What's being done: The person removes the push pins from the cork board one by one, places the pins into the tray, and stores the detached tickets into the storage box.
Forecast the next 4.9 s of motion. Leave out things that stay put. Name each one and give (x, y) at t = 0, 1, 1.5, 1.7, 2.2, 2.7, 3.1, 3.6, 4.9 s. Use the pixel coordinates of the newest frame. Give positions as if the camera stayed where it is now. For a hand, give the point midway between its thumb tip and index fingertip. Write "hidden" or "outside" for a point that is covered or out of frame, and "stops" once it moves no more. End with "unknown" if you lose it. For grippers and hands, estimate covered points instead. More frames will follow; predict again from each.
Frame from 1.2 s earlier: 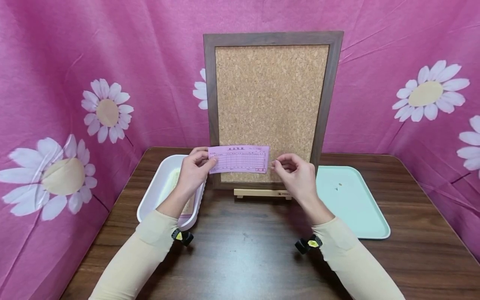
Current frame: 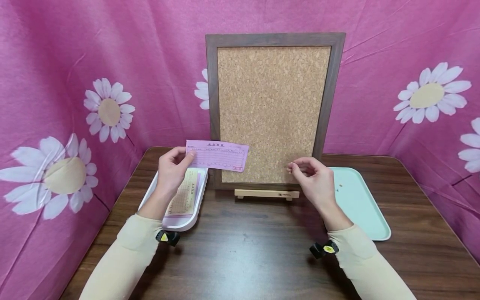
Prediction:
pink paper ticket: (217, 155) (191, 150) (178, 155) (176, 153) (167, 151) (166, 155) (164, 157) (167, 166) (173, 190)
small push pin: (289, 167) (308, 171) (316, 173) (317, 174) (320, 175) (321, 177) (323, 178) (326, 180) (343, 196)
left hand: (196, 152) (169, 144) (162, 144) (160, 143) (156, 143) (154, 144) (155, 145) (160, 147) (181, 170)
right hand: (299, 165) (321, 170) (327, 172) (329, 173) (331, 175) (332, 175) (334, 176) (337, 178) (351, 198)

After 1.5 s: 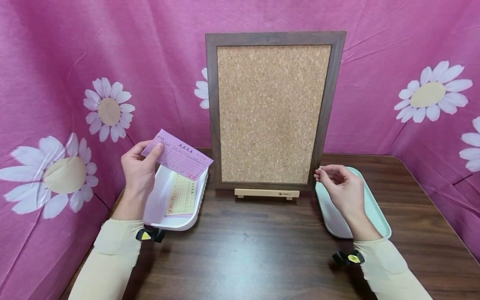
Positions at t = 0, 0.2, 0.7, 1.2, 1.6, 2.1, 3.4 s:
pink paper ticket: (178, 154) (176, 153) (167, 151) (166, 154) (164, 156) (167, 166) (173, 190)
small push pin: (317, 172) (317, 174) (320, 175) (322, 176) (323, 177) (327, 179) (343, 196)
left hand: (162, 143) (160, 143) (156, 142) (154, 143) (155, 145) (160, 147) (181, 170)
right hand: (327, 171) (329, 173) (332, 174) (333, 175) (334, 175) (337, 178) (352, 197)

